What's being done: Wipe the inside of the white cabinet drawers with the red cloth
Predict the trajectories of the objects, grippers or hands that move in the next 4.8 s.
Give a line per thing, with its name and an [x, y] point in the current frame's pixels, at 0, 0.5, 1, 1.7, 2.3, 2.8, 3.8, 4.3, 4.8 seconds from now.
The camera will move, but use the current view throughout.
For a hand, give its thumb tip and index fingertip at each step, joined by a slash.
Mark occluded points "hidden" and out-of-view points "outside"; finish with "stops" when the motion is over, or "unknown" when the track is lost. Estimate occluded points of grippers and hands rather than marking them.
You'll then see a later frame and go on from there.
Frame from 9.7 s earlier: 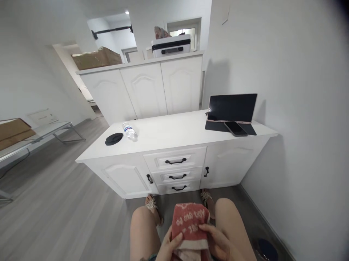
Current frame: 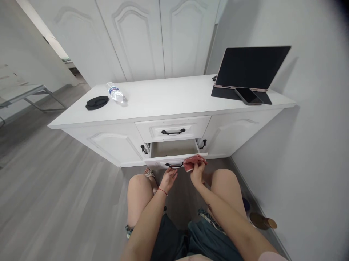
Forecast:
red patterned cloth: [194, 162] [195, 165] [190, 167] [163, 172] [153, 169] [159, 165] [195, 162] [211, 161] hidden
left hand: [175, 171]/[171, 168] [175, 172]/[171, 168] [176, 171]/[172, 168] [160, 173]/[157, 172] [148, 172]/[150, 171] [156, 175]/[153, 176] [173, 167]/[170, 167] [175, 164]/[170, 167] [173, 158]/[170, 160]
right hand: [193, 167]/[193, 161] [191, 165]/[190, 164] [181, 165]/[183, 167] [168, 169]/[170, 169] [158, 167]/[160, 166] [165, 166]/[167, 166] [199, 163]/[199, 159] [213, 160]/[215, 157] unknown

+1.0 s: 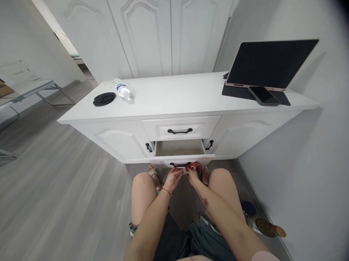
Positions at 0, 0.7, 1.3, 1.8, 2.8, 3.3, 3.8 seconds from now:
red patterned cloth: [195, 167] [167, 171] [158, 167] [164, 164] [201, 162] [218, 162] hidden
left hand: [181, 171]/[177, 168] [164, 172]/[162, 171] [152, 170]/[154, 170] [160, 173]/[157, 174] [178, 167]/[175, 167] [179, 163]/[175, 167] [178, 158]/[174, 159]
right hand: [185, 165]/[187, 167] [172, 168]/[175, 168] [163, 165]/[164, 165] [170, 166]/[171, 165] [205, 164]/[205, 160] [221, 162]/[223, 159] unknown

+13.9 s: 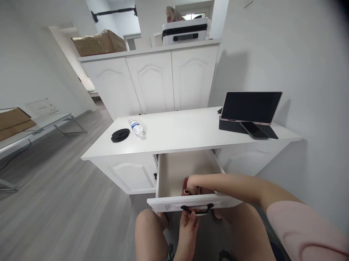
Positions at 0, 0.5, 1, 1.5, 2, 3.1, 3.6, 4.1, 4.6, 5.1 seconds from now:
red patterned cloth: hidden hidden [184, 170] [164, 184] [170, 182] [221, 179] [221, 185] [210, 191] [178, 198] [170, 192]
white drawer with black handle: [193, 198] [192, 199] [193, 191] [196, 178] hidden [190, 177] [191, 177] stops
left hand: [193, 211]/[192, 211] [193, 211]/[192, 211] [193, 204]/[191, 205] [192, 189]/[188, 190] unknown

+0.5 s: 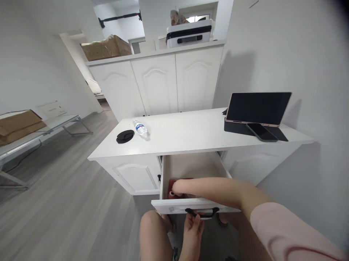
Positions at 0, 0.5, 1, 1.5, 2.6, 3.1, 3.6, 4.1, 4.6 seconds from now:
red patterned cloth: hidden [189, 172] [169, 186] [174, 184] [227, 182] [227, 188] [216, 194] [182, 200] [175, 194]
white drawer with black handle: [197, 202] [198, 194] [201, 181] hidden [195, 179] [196, 179] stops
left hand: [198, 214]/[197, 215] [198, 208]/[196, 208] [197, 192]/[193, 193] unknown

